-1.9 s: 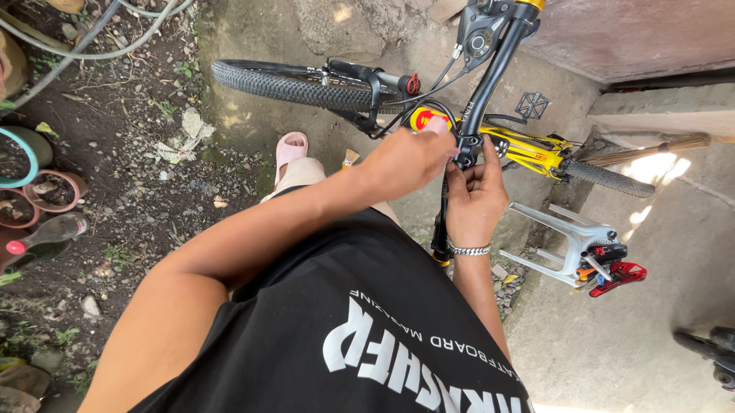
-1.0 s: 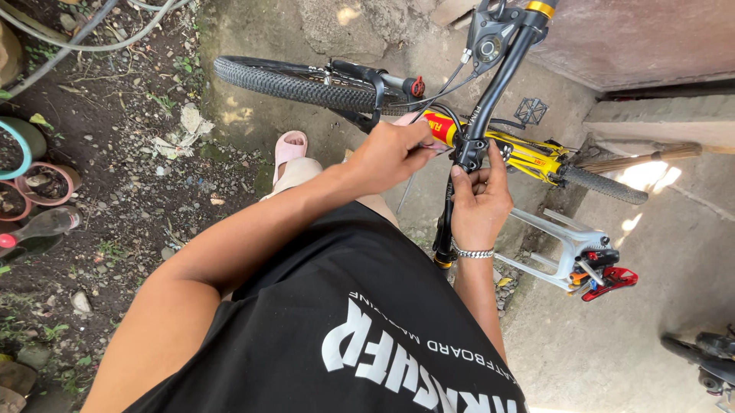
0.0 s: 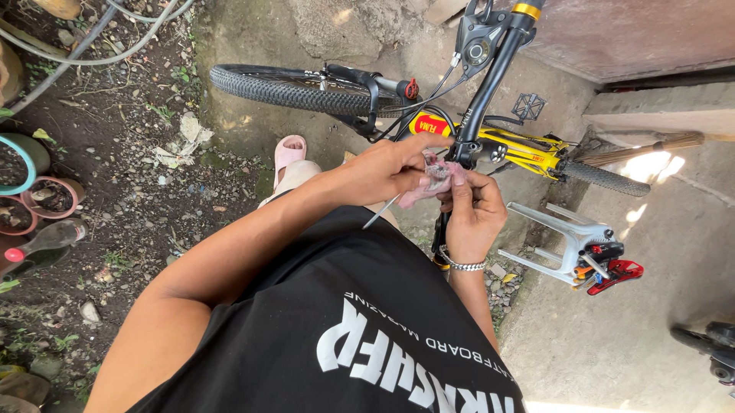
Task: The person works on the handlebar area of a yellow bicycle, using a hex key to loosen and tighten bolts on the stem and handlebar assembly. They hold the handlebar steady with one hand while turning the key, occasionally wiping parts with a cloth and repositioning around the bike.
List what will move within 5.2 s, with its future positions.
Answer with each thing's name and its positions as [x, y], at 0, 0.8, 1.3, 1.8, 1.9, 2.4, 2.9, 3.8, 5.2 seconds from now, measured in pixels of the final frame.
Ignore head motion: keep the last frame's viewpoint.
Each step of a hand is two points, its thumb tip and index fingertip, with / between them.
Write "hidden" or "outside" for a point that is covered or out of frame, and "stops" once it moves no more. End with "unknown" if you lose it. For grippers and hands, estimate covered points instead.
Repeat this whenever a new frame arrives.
pink cloth: [434, 179] [428, 169] [423, 174] [421, 183] [414, 187] [436, 156] [440, 169] [446, 148] [446, 157]
silver hex key: [384, 209] [406, 220] [382, 204] hidden hidden hidden hidden hidden hidden
left hand: [418, 182]/[443, 147] [417, 172]/[437, 161] [422, 169]/[436, 162] [420, 176]/[435, 178] [419, 173]/[426, 178] [434, 158]/[428, 144] [435, 178]/[434, 168] [443, 157]/[438, 146] [441, 164]/[437, 153]
right hand: [459, 176]/[457, 175] [416, 189]/[421, 185] [439, 186]/[449, 166] [432, 183]/[429, 176] [427, 178]/[424, 177] [440, 195]/[451, 183] [439, 191]/[455, 174] [442, 192]/[459, 178] [450, 172]/[476, 136]

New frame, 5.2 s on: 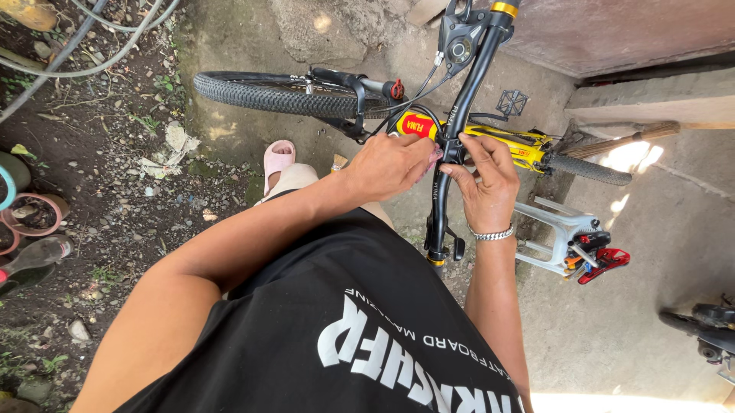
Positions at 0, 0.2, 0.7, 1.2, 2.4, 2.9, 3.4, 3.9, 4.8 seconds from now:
pink cloth: [435, 155] [436, 152] [428, 160] [440, 168] [418, 159] [417, 158] [416, 157] [416, 156] [447, 159]
left hand: [431, 162]/[427, 151] [433, 156]/[429, 147] [430, 152]/[431, 160] [438, 174]/[434, 162] [420, 154]/[412, 153] [431, 153]/[437, 145] [428, 152]/[432, 145] [417, 153]/[405, 153] [444, 151]/[435, 150]

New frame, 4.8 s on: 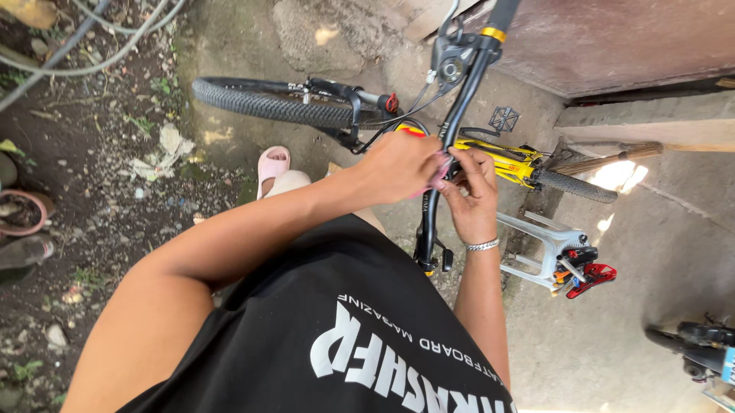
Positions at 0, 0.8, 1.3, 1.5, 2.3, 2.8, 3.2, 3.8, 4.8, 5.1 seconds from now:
yellow bicycle: [451, 151] [435, 150] [435, 148] [433, 149] [443, 149] [447, 150] [453, 151] [456, 150] [454, 151] [438, 147]
pink cloth: [440, 169] [411, 185] [425, 184] [401, 179] [437, 165] [409, 178] [430, 170] hidden [411, 206] [395, 209]
left hand: [438, 161]/[429, 159] [410, 179]/[402, 170] [417, 184]/[411, 172] [394, 177]/[392, 165] [429, 161]/[425, 152] [404, 165]/[399, 163] [423, 160]/[418, 155] [426, 166]/[428, 148] [406, 205]/[405, 197] [397, 199]/[399, 192]
right hand: [432, 185]/[451, 152] [423, 187]/[441, 147] [423, 184]/[439, 148] [421, 183]/[438, 146] [426, 185]/[444, 149] [445, 178]/[466, 142] [454, 178]/[470, 150] [453, 179]/[471, 149] [449, 176]/[469, 146] [401, 219]/[421, 189]

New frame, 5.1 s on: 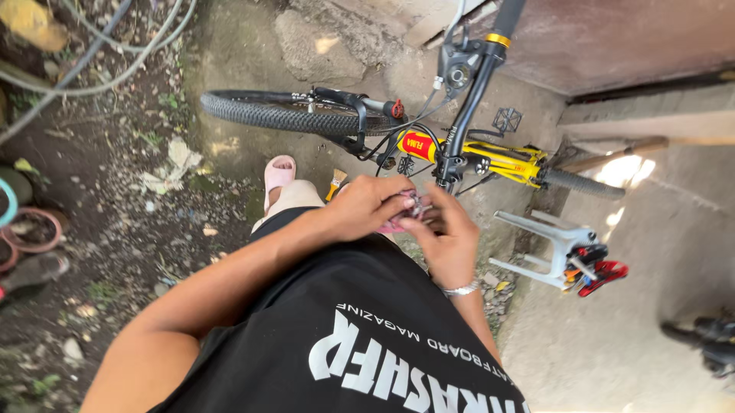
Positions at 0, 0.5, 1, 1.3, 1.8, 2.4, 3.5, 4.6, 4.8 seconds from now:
yellow bicycle: [455, 154] [455, 154] [455, 154] [455, 154] [455, 154] [455, 154] [447, 156] [446, 160] [442, 164]
pink cloth: [404, 213] [478, 189] [455, 189] [385, 217] [452, 252] [404, 219] [259, 206] [232, 185] [235, 189]
silver hex key: hidden [335, 167] [338, 172] [369, 212] [433, 267] [379, 220] [241, 185] [215, 164] [219, 167]
left hand: [406, 203]/[407, 197] [337, 191]/[323, 177] [342, 181]/[339, 176] [379, 223]/[384, 219] [432, 276]/[420, 271] [400, 219]/[405, 212] [249, 185]/[255, 186] [228, 159]/[232, 168] [232, 163]/[236, 171]
right hand: [410, 224]/[430, 193] [488, 209]/[500, 202] [463, 203]/[467, 198] [390, 229]/[395, 214] [466, 247]/[467, 245] [421, 233]/[426, 221] [441, 182]/[452, 165] [437, 176]/[434, 178] [438, 176]/[433, 175]

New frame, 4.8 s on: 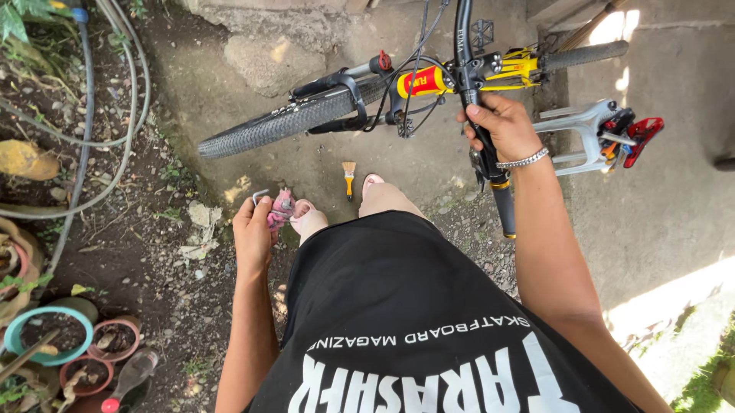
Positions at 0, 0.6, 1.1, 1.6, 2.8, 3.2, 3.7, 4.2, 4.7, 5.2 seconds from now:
pink cloth: [281, 209] [284, 206] [291, 203] [292, 204] [313, 205] [305, 207] [314, 207] [307, 207] [308, 211] [298, 210]
silver hex key: [258, 195] [264, 190] [271, 187] [272, 189] [292, 193] [285, 193] [293, 195] [286, 195] [288, 199] [276, 199]
left hand: [267, 186]/[275, 192] [270, 180]/[280, 187] [280, 178]/[289, 187] [282, 178]/[289, 189] [304, 180]/[311, 190] [298, 180]/[304, 190] [304, 180]/[311, 192] [297, 181]/[305, 187] [298, 185]/[305, 195] [288, 183]/[295, 193]
right hand: [462, 98]/[456, 101] [459, 95]/[456, 99] [456, 95]/[457, 101] [458, 92]/[457, 97] [465, 91]/[466, 97] stops

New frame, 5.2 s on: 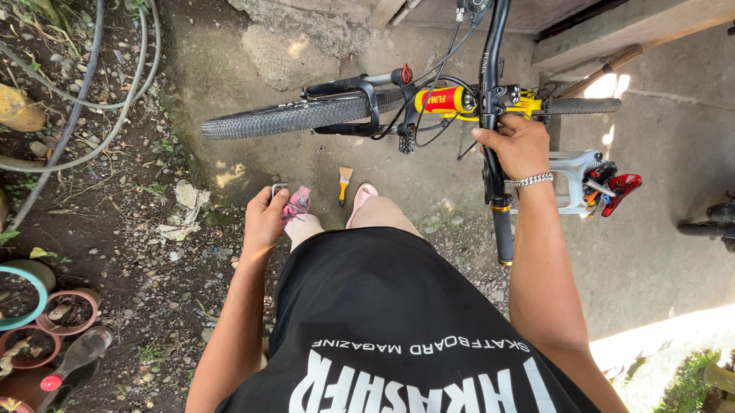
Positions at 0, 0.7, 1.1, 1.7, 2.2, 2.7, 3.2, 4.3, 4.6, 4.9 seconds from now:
pink cloth: [296, 203] [296, 200] [297, 197] [298, 198] [300, 199] [302, 199] [315, 211] [535, 270] [554, 252] [552, 255]
silver hex key: [277, 188] [277, 185] [277, 183] [279, 182] [281, 184] [282, 185] [296, 202] [524, 259] [548, 245] [558, 248]
left hand: [292, 174]/[297, 186] [292, 169]/[298, 178] [292, 167]/[299, 176] [294, 169]/[299, 180] [294, 171]/[300, 179] [297, 171]/[303, 181] [319, 184]/[319, 198] [548, 270]/[537, 253] [564, 261]/[565, 249] [572, 262]/[560, 256]
right hand: [471, 128]/[480, 124] [473, 132]/[486, 129] [474, 128]/[483, 124] [528, 80]/[488, 116] [528, 87]/[498, 108] [506, 113]/[501, 109] [472, 209]/[470, 195] [541, 270]/[539, 257] [554, 259]/[554, 239] [548, 253]/[549, 248]

